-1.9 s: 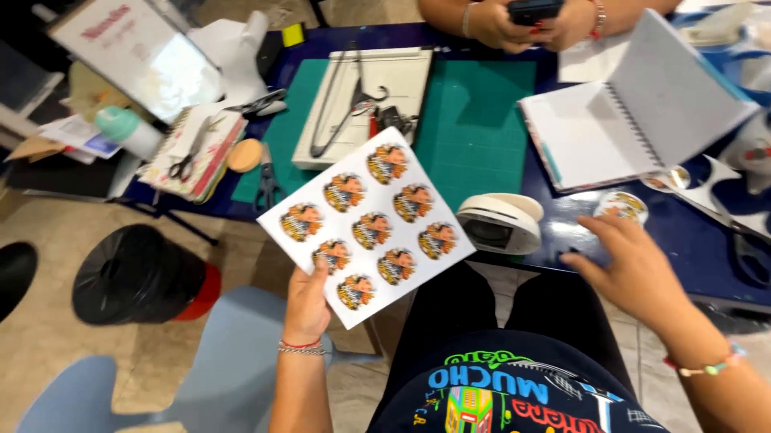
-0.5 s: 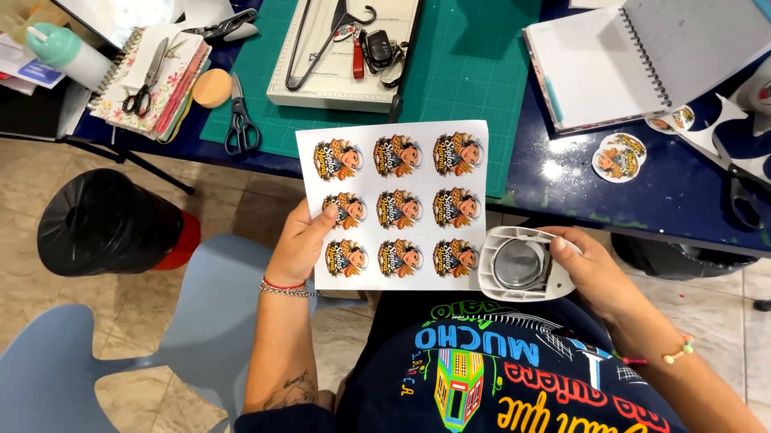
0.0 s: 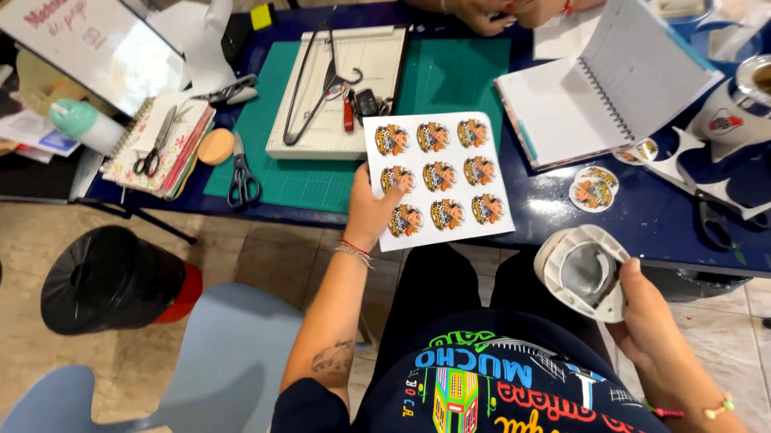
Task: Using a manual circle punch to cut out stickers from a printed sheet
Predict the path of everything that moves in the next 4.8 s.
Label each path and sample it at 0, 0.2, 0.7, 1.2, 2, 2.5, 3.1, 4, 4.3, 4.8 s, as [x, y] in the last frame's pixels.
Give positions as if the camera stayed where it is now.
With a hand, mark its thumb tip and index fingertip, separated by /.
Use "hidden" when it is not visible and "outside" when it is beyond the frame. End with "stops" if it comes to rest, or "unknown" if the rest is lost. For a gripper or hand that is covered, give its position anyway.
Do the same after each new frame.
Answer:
printed sticker sheet: [438, 178] [462, 180] [469, 181] [469, 181] [469, 181] [458, 185] [425, 183] [460, 184] stops
white circle punch: [584, 272] [577, 279] [552, 270] [542, 257] [529, 280] [538, 321] [527, 318] [537, 280] [529, 288] [543, 277]
left hand: [403, 185]/[385, 164] [426, 185]/[397, 140] [553, 268]/[541, 261] [548, 268]/[537, 264] [510, 181]/[499, 140] [413, 232]/[414, 239] [370, 246]/[364, 240] [428, 244]/[393, 218] [520, 285]/[500, 264] [531, 291]/[498, 291]
right hand: [629, 259]/[600, 259] [620, 268]/[590, 265] [578, 268]/[563, 262] [562, 273]/[565, 254] [573, 282]/[553, 266] [559, 315]/[537, 282] [540, 305]/[529, 298] [539, 286]/[534, 290] [527, 284]/[529, 274] [529, 287]/[556, 260]

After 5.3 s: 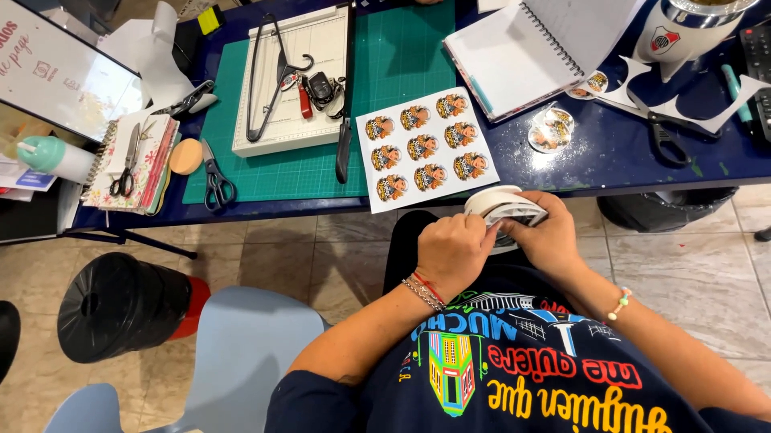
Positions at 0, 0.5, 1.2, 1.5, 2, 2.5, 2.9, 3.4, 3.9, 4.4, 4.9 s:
printed sticker sheet: [423, 148] [423, 148] [423, 148] [423, 148] [421, 149] [400, 153] [410, 165] [412, 170] [462, 186] [465, 190] [462, 192]
white circle punch: [504, 213] [497, 187] [514, 207] [532, 206] [546, 229] [516, 243] [515, 244] [511, 246] [502, 249] [500, 253] [496, 251]
left hand: [498, 230]/[472, 237] [491, 205]/[463, 215] [505, 240]/[477, 233] [446, 212]/[440, 209] [394, 198]/[398, 206] [339, 223]/[344, 215] [345, 220]/[349, 213] [345, 222]/[348, 216] [389, 233]/[394, 229] [394, 240]/[398, 237] [393, 242]/[396, 236]
right hand: [497, 224]/[518, 197] [490, 201]/[514, 172] [547, 208]/[513, 191] [564, 191]/[520, 186] [576, 218]/[524, 213] [539, 225]/[529, 221] [538, 230]/[529, 228] [530, 231]/[525, 237] [521, 224]/[514, 234] [537, 221]/[524, 232] [517, 212]/[502, 222]

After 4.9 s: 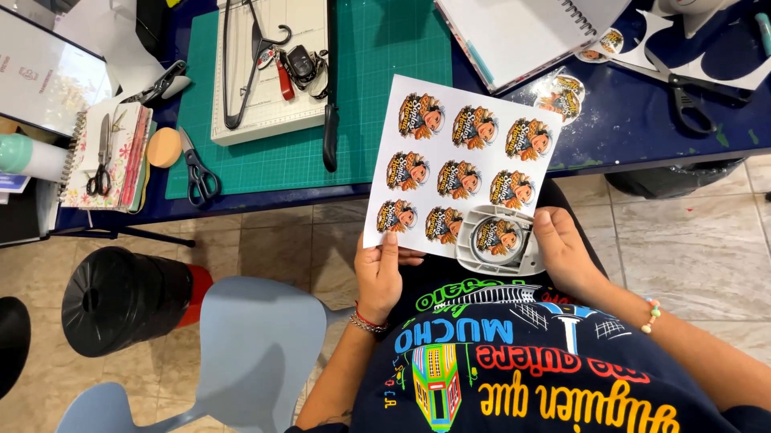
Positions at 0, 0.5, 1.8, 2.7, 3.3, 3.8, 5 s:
printed sticker sheet: [460, 177] [460, 177] [459, 177] [402, 90] [468, 71] [486, 80] [414, 39]
white circle punch: [499, 241] [499, 241] [498, 242] [451, 169] [481, 162] [482, 151] [447, 124]
left hand: [388, 235]/[391, 227] [387, 234]/[390, 227] [386, 235]/[388, 227] [481, 197]/[461, 154] [513, 200]/[472, 142] [507, 180]/[482, 137] [490, 146]/[459, 104]
right hand: [521, 199]/[505, 208] [531, 200]/[513, 211] [542, 217]/[542, 221] [505, 136]/[489, 145] [563, 79]/[490, 105] [536, 63]/[484, 82] [477, 36]/[463, 97]

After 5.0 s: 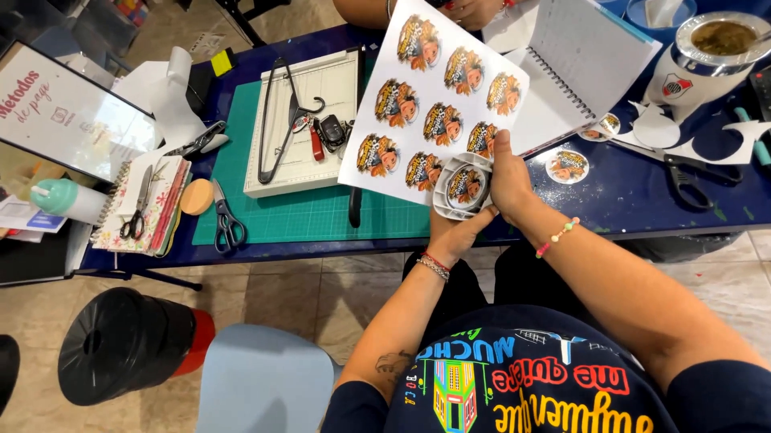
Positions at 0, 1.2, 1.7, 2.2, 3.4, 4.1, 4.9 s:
printed sticker sheet: [440, 118] [391, 128] [413, 130] [434, 127] [438, 131] [441, 132] [447, 132]
white circle punch: [465, 186] [416, 185] [430, 188] [438, 199] [445, 201] [449, 201] [452, 203]
left hand: [503, 207]/[474, 169] [443, 205]/[414, 180] [449, 212]/[422, 185] [454, 231]/[427, 190] [460, 233]/[435, 188] stops
right hand: [495, 120]/[479, 164] [586, 210]/[586, 199] [525, 247]/[520, 220] [519, 220]/[513, 220] [463, 183]/[457, 182] [471, 179]/[463, 178] [477, 176]/[468, 174]

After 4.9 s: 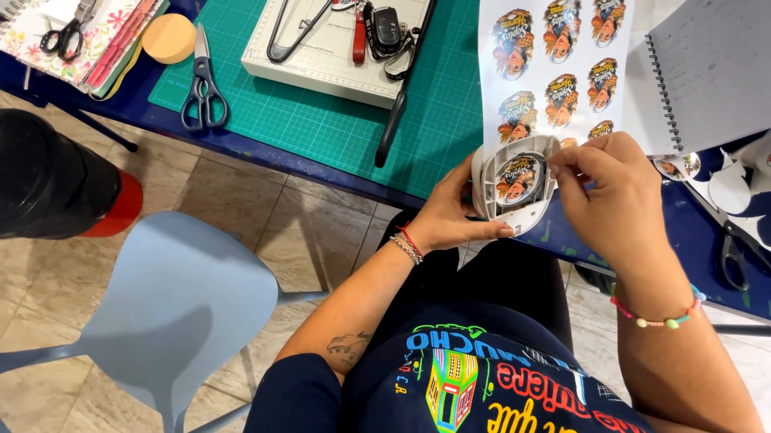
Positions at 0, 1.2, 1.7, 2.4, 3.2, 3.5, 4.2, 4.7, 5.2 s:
printed sticker sheet: [558, 96] [560, 100] [559, 100] [555, 99] [566, 104] [568, 106] [517, 76] [591, 77] [617, 68]
white circle punch: [516, 184] [516, 185] [514, 184] [512, 181] [516, 184] [516, 184] [490, 163] [551, 185] [566, 180]
left hand: [509, 230]/[494, 151] [510, 230]/[497, 150] [510, 227]/[494, 149] [510, 224]/[496, 149] [510, 229]/[498, 149] [507, 220]/[497, 152] [504, 200]/[479, 145] [563, 222]/[523, 149] [574, 219]/[561, 154]
right hand: [562, 166]/[554, 160] [557, 163]/[551, 158] [546, 170]/[549, 164] [544, 161]/[549, 158] [547, 165]/[548, 164] [551, 161]/[554, 161] [574, 193]/[573, 181] [708, 137]/[563, 147] [770, 129]/[606, 128]

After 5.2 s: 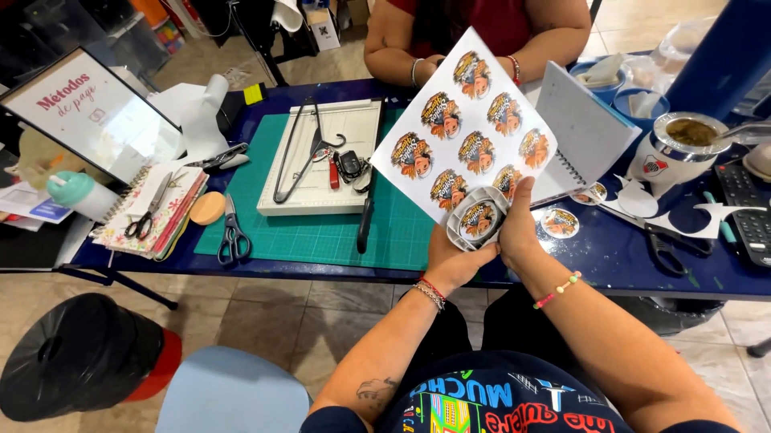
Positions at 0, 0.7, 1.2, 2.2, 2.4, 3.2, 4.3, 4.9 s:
printed sticker sheet: [473, 147] [465, 157] [471, 146] [447, 168] [450, 176] [466, 179] [484, 187] [481, 187]
white circle punch: [478, 219] [464, 218] [444, 211] [426, 221] [431, 225] [440, 229] [451, 238] [449, 239]
left hand: [504, 246]/[479, 205] [489, 243]/[467, 204] [447, 228]/[423, 195] [441, 243]/[414, 215] [446, 249]/[417, 214] [446, 256]/[426, 215] [461, 267]/[430, 219] [454, 263]/[432, 219]
right hand: [530, 156]/[490, 180] [505, 166]/[471, 193] [451, 214]/[454, 229] [531, 245]/[528, 229] [530, 242]/[537, 235] [499, 230]/[491, 228] [466, 212]/[467, 210] [467, 213]/[467, 210]

